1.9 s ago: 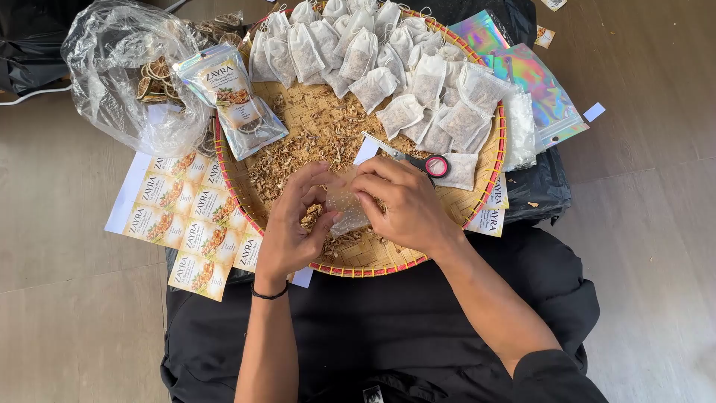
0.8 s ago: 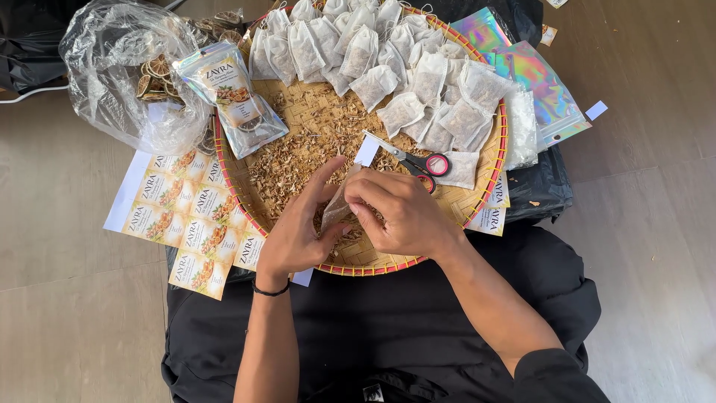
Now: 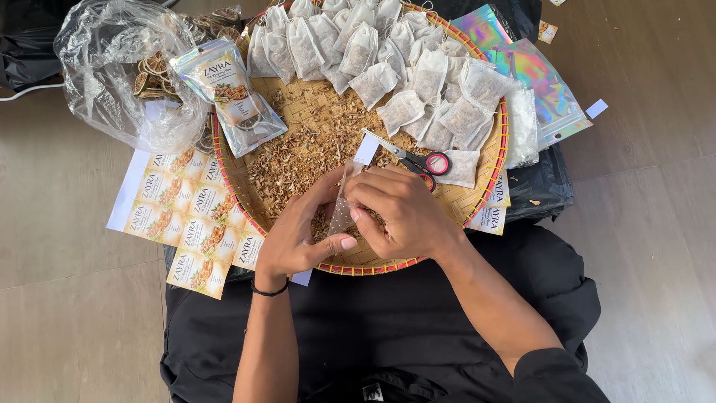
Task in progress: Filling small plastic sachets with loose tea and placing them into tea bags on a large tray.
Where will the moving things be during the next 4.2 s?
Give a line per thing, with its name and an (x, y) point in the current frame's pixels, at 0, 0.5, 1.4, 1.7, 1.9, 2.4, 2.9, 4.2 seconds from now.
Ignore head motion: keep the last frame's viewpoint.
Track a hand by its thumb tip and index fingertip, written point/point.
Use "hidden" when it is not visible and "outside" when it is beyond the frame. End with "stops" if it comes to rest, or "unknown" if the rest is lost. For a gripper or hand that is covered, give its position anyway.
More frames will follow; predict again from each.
small clear dotted plastic sachet: (343, 201) (344, 198) (346, 196) (341, 192) stops
filled white drawstring tea bag: (462, 118) (462, 118) (462, 118) (462, 118) (462, 118) (462, 118) (464, 117) (429, 145)
left hand: (354, 246)/(352, 168) (352, 241)/(350, 168) (347, 230)/(347, 174) (345, 221)/(347, 171) stops
right hand: (350, 209)/(361, 218) (356, 212)/(361, 215) (356, 211)/(361, 217) (352, 208)/(351, 213) (362, 201)/(340, 198) (442, 132)/(438, 114) (465, 121)/(454, 106) (422, 156)/(418, 131)

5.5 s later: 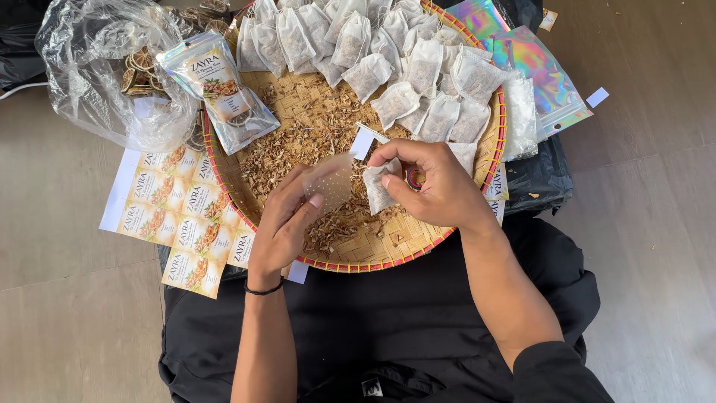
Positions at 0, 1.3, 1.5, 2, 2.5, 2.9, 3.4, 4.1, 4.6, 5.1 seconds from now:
small clear dotted plastic sachet: (329, 184) (337, 169) (337, 170) (338, 172) stops
filled white drawstring tea bag: (383, 186) (364, 214) stops
left hand: (319, 197)/(339, 161) (343, 200)/(348, 199) (339, 199)/(346, 201) (343, 204)/(345, 202) (342, 204)/(344, 207) (341, 208)/(342, 211) (334, 208)/(336, 215) (334, 209)/(337, 214) (337, 205)/(340, 213) (341, 206)/(341, 213)
right hand: (389, 180)/(376, 172) (359, 200)/(354, 202) (360, 196)/(353, 201) (357, 199)/(350, 204) (355, 202)/(353, 209) (357, 204)/(364, 213) (358, 202)/(361, 211) (363, 201)/(358, 207) (354, 199)/(349, 208) (355, 202)/(350, 211)

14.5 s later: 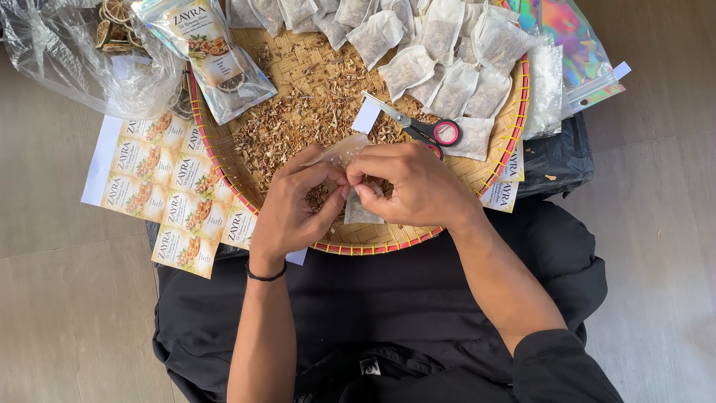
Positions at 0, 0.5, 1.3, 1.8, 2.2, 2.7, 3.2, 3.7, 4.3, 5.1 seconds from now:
small clear dotted plastic sachet: (340, 153) (340, 148) (335, 131) stops
filled white drawstring tea bag: (362, 205) (364, 204) (362, 185) (355, 192) (369, 190) (370, 192) (376, 189) (376, 193) (369, 192) (366, 193)
left hand: (345, 187)/(345, 192) (350, 185)/(348, 185) (354, 177)/(349, 152) (348, 180)/(351, 187) (341, 178)/(339, 173) (342, 176)/(342, 186) (339, 176)/(337, 189) (340, 176)/(340, 187) (343, 176)/(343, 182) (344, 177)/(346, 181)
right hand: (360, 186)/(360, 193) (363, 179)/(360, 186) (373, 169)/(367, 174) (362, 185)/(359, 179) (370, 174)/(362, 173) (370, 176)/(362, 174) (376, 169)/(365, 172) (365, 177)/(357, 184) stops

